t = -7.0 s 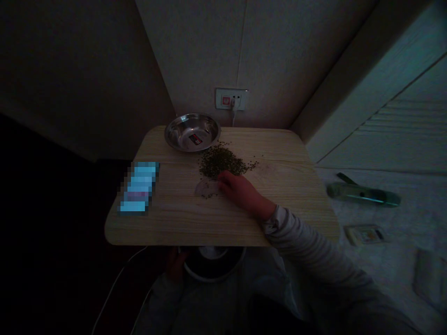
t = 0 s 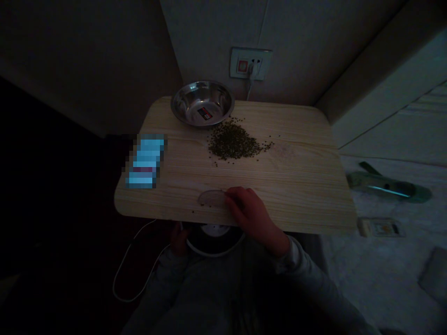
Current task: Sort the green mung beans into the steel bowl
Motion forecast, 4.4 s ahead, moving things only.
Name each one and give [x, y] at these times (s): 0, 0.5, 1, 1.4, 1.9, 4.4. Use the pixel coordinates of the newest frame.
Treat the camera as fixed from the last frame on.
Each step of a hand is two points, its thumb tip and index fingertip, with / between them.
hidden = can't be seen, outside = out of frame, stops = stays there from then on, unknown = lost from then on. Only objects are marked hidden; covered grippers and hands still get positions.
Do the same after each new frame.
clear plastic protractor: [213, 198] [212, 201] [211, 202] [213, 199] [206, 203] [241, 193]
right hand: [228, 200]/[224, 197] [228, 202]/[223, 198] [228, 203]/[224, 201] [229, 201]/[225, 199] [221, 204]/[217, 201] [255, 204]/[256, 198]

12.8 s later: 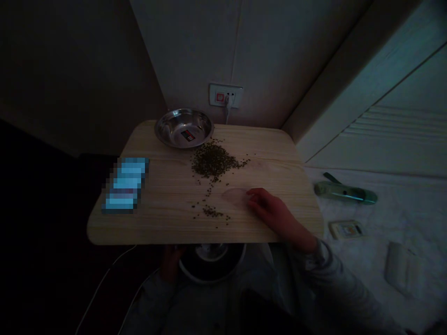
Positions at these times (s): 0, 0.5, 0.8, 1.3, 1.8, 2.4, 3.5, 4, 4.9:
clear plastic protractor: [235, 196] [243, 213] [238, 221] [228, 231] [217, 230] [213, 211] [186, 221] [176, 241] [229, 196]
steel bowl with dark-looking sides: [212, 256] [213, 257] [213, 257] [214, 257] [211, 256] [199, 257] [189, 260] [183, 263] [207, 259]
right hand: [251, 204]/[246, 197] [259, 223]/[255, 215] [256, 229]/[250, 220] [246, 241]/[240, 230] [234, 240]/[228, 229] [220, 226]/[220, 215] [203, 226]/[198, 214] [194, 243]/[186, 233] [244, 205]/[240, 195]

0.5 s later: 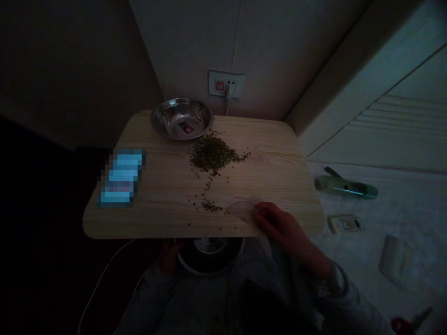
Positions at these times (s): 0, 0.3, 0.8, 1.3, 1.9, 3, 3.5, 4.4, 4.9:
clear plastic protractor: [242, 207] [237, 215] [227, 225] [216, 225] [212, 206] [184, 215] [173, 235] [228, 190] [217, 203]
steel bowl with dark-looking sides: [212, 250] [212, 250] [213, 250] [209, 249] [198, 250] [187, 253] [182, 257] [206, 252] [214, 248]
right hand: [259, 217]/[254, 209] [255, 224]/[250, 214] [245, 235]/[239, 224] [233, 234]/[227, 224] [219, 220]/[219, 209] [201, 220]/[196, 208] [192, 237]/[184, 227] [244, 199]/[239, 189] [234, 207]/[228, 199]

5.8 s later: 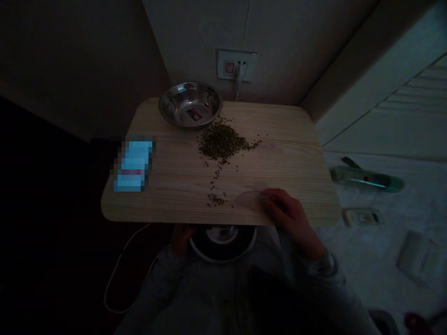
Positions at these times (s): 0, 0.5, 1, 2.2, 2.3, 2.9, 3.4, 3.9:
clear plastic protractor: [249, 200] [246, 203] [246, 201] [231, 210] [230, 209] [223, 203] [212, 212] [232, 192]
steel bowl with dark-looking sides: [222, 236] [222, 237] [222, 236] [221, 236] [221, 236] [219, 235] [211, 236] [214, 237]
left hand: [196, 226]/[200, 219] [195, 225]/[198, 219] [196, 225]/[199, 216] [196, 225]/[199, 222] [195, 225]/[199, 221] [193, 226]/[195, 224] [185, 227]/[188, 225] [188, 226]/[191, 221]
right hand: [266, 202]/[260, 195] [264, 205]/[258, 198] [264, 204]/[258, 197] [249, 216]/[242, 207] [247, 215]/[240, 207] [238, 211]/[234, 203] [227, 217]/[221, 209] [247, 201]/[242, 192]

